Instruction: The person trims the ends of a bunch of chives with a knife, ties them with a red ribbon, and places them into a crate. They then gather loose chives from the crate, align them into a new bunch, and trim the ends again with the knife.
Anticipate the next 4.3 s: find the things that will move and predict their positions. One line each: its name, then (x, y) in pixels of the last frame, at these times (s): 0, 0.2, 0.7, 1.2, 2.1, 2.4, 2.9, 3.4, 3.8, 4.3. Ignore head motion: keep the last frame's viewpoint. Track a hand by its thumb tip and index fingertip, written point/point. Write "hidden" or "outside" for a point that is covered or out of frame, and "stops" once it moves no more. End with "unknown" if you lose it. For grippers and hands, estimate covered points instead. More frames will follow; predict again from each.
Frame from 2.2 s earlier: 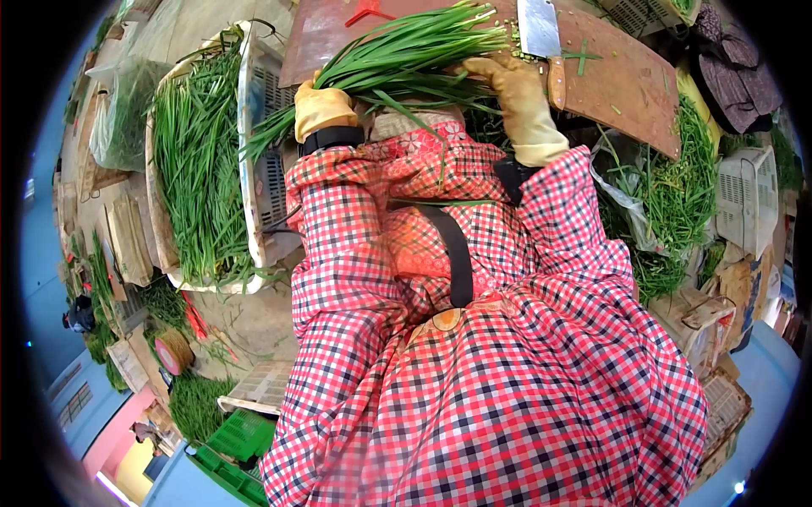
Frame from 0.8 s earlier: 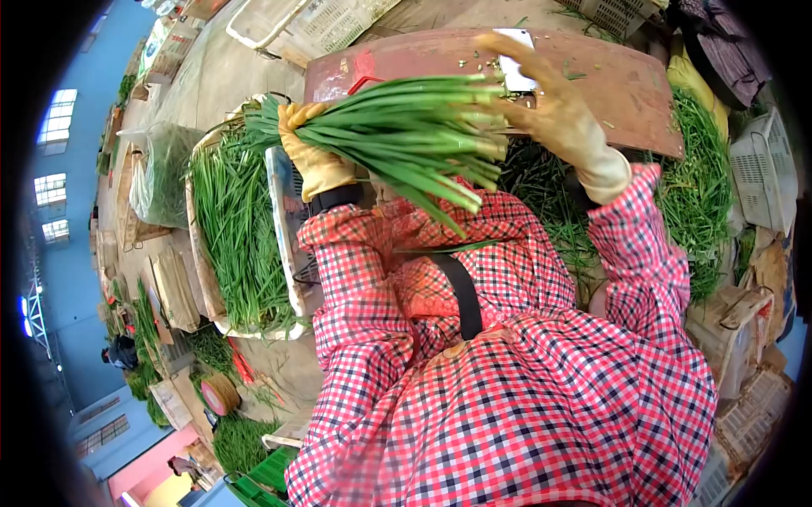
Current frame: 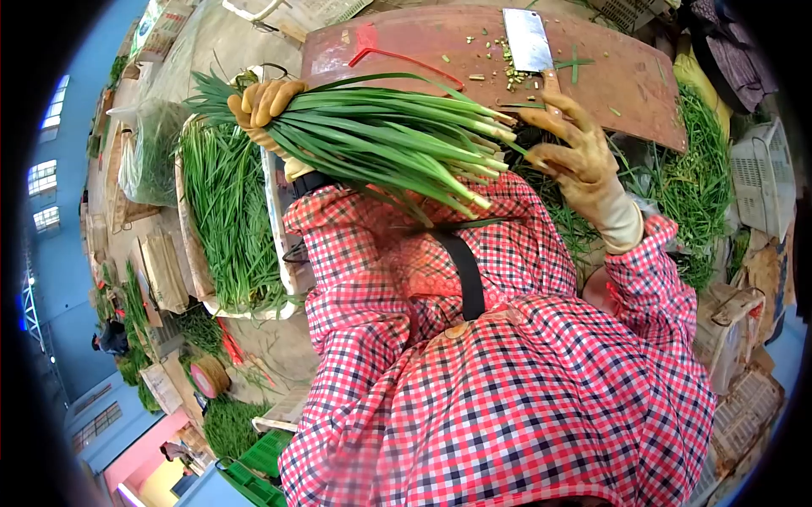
bunch of green chives: (362, 133) (353, 132) (349, 105) (359, 102) (334, 134) (334, 139) (328, 174) (326, 194) (327, 200) (322, 221)
left hand: (227, 101)/(247, 117) (213, 115)/(237, 129) (228, 96)/(240, 103) (227, 90)/(242, 98) (201, 113)/(227, 128) (193, 125)/(221, 137) (169, 176)/(200, 182) (160, 206)/(186, 207) (166, 213)/(195, 213) (157, 237)/(183, 234)
right hand: (538, 161)/(536, 149) (541, 171)/(541, 157) (535, 142)/(536, 127) (462, 152)/(441, 136) (468, 145)/(470, 132) (533, 172)/(538, 166) (513, 182)/(517, 181) (480, 88)/(440, 96) (501, 166)/(482, 162) (416, 138)/(381, 132)

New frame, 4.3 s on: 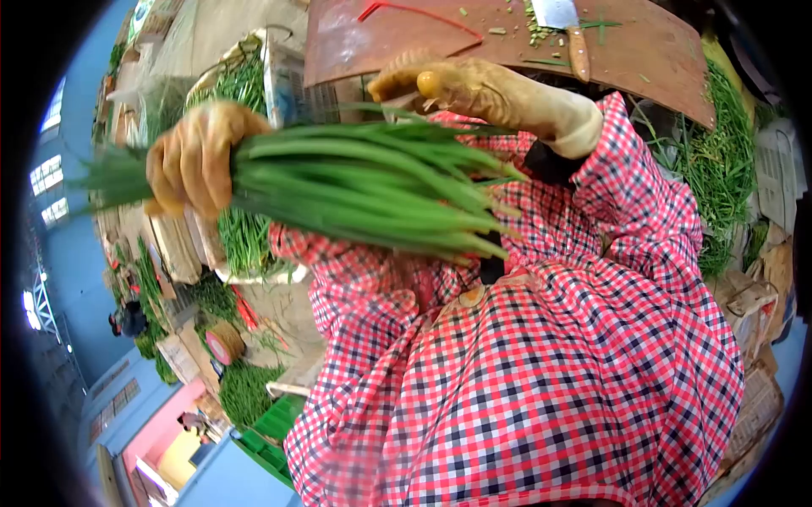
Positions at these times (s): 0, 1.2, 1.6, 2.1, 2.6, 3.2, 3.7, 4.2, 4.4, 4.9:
bunch of green chives: (324, 181) (308, 68) outside outside (643, 20) outside (378, 15) (388, 16) (380, 13) (370, 11)
red ribbon: (419, 11) (419, 11) (419, 11) (414, 11) (389, 19) outside outside stops
left hand: (146, 215)/(172, 209) (191, 68)/(197, 55) (190, 18)/(208, 23) (479, 56)/(472, 51) (442, 63)/(440, 59) (458, 51)/(459, 49) (433, 48)/(433, 50) (382, 176)/(374, 163) (326, 158)/(331, 156) (252, 136)/(245, 133)
right hand: (428, 85)/(389, 83) (405, 126)/(397, 106) (517, 6)/(522, 12) (579, 65)/(583, 67) (732, 58)/(716, 34) (480, 16)/(479, 3) (492, 5)/(490, 2) (498, 11)/(491, 1) (495, 9)/outside (487, 6)/outside

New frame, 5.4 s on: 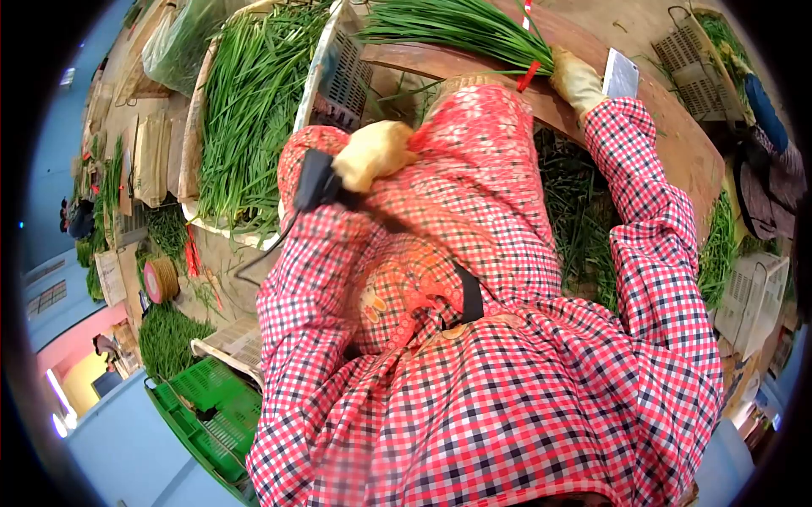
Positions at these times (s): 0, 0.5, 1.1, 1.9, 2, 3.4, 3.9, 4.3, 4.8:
bunch of green chives: (467, 25) (461, 24) (474, 18) (456, 8) (464, 15) (473, 42) (478, 40) (445, 20) (421, 1)
cleaver with wooden handle: (620, 82) (620, 82) (620, 82) (620, 82) (620, 82) (709, 213) (686, 140) (682, 127) (682, 127)
left hand: (413, 161)/(398, 147) (418, 177)/(409, 163) (395, 58)/(392, 42) (490, 63)/(511, 29) (485, 62)/(502, 41) (494, 75)/(522, 47) (492, 73)/(527, 37) (490, 61)/(528, 30) (523, 79)/(527, 72)
right hand: (557, 68)/(555, 58) (560, 68)/(554, 56) (558, 58)/(559, 53) (548, 59)/(546, 56) (550, 69)/(550, 57) (686, 230)/(708, 226) (649, 147)/(666, 147) (515, 64)/(531, 66) (555, 98)/(563, 58)

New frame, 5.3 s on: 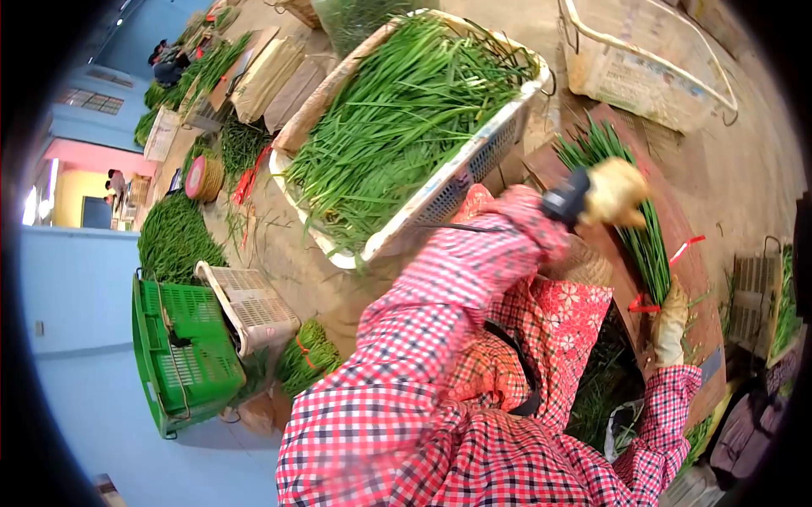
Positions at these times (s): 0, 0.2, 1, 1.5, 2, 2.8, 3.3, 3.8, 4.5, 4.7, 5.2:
bunch of green chives: (631, 218) (660, 224) stops
bunch of green chives: hidden hidden hidden hidden hidden (467, 111) (454, 100) (453, 100) (448, 95) (464, 118) (467, 105)
left hand: (636, 227)/(646, 197) (497, 104)/(487, 89) (464, 121)/(455, 87) (455, 89)/(441, 76) (453, 73)/(433, 62) (459, 76)/(443, 63) (437, 51)/(424, 48) (445, 66)/(433, 56) (427, 34)/(418, 26) (457, 57)/(455, 51) (457, 65)/(450, 62)
right hand: (656, 299)/(676, 274) (658, 312)/(682, 280) (521, 89)/(523, 84) (512, 76)/(510, 79) (482, 66)/(488, 75) (455, 46)/(476, 70) (458, 56)/(475, 47) (453, 35)/(474, 52) (460, 47)/(471, 50) (472, 59)/(470, 54) (475, 55)/(478, 53)

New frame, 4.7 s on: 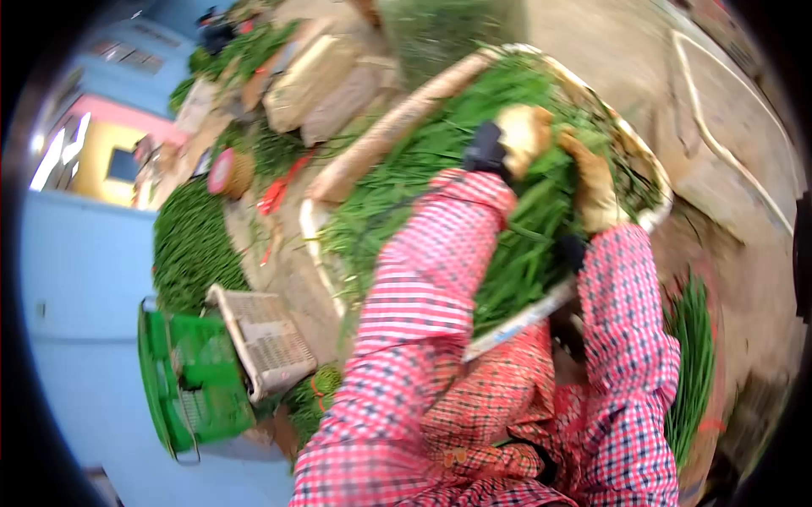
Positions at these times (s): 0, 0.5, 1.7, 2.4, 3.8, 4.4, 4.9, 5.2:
bunch of green chives: (539, 209) (545, 192) (525, 186) (442, 374) (685, 459) (692, 448) (672, 438) (668, 447)
left hand: (547, 133)/(544, 121) (541, 137)/(534, 130) (468, 159)/(477, 157) (362, 346)/(501, 330) (671, 442)/(686, 433) (668, 466)/(670, 464) (653, 455)/(662, 452) (651, 463)/(666, 454)
right hand: (566, 142)/(562, 132) (572, 141)/(572, 134) (623, 129)/(619, 111) (394, 361)/(384, 355) outside outside/(634, 504) (653, 475)/(669, 458) (618, 490)/(637, 476)

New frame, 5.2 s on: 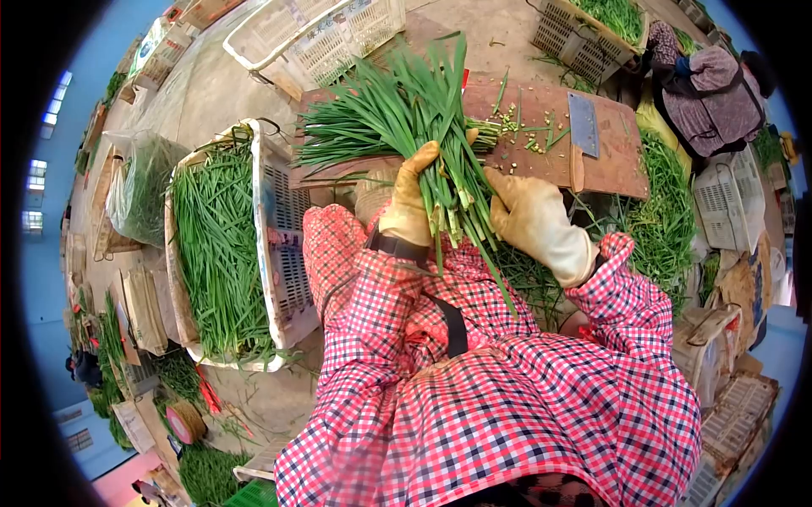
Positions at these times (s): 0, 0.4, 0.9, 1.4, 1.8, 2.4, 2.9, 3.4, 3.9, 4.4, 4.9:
bunch of green chives: (429, 127) (438, 126) (503, 115) (523, 68) (409, 147) (530, 84) (560, 54) (545, 31) (576, 64) (582, 76) (589, 79)
left hand: (435, 148)/(458, 129) (442, 167)/(448, 141) (511, 199)/(511, 169) (474, 109)/(530, 104) (388, 147)/(411, 120) (484, 69)/(533, 82) (512, 77)/(533, 72) (519, 82)/(527, 69) (569, 88)/(547, 43) (548, 73)/(525, 26) (618, 40)/outside
right hand: (500, 195)/(490, 169) (498, 233)/(495, 215) (523, 167)/(523, 131) (532, 73)/(530, 48) (400, 117)/(399, 90) (617, 78)/(554, 42) (548, 87)/(555, 59) (549, 49)/(551, 20) (564, 39)/(566, 44) (563, 40)/(568, 34) outside

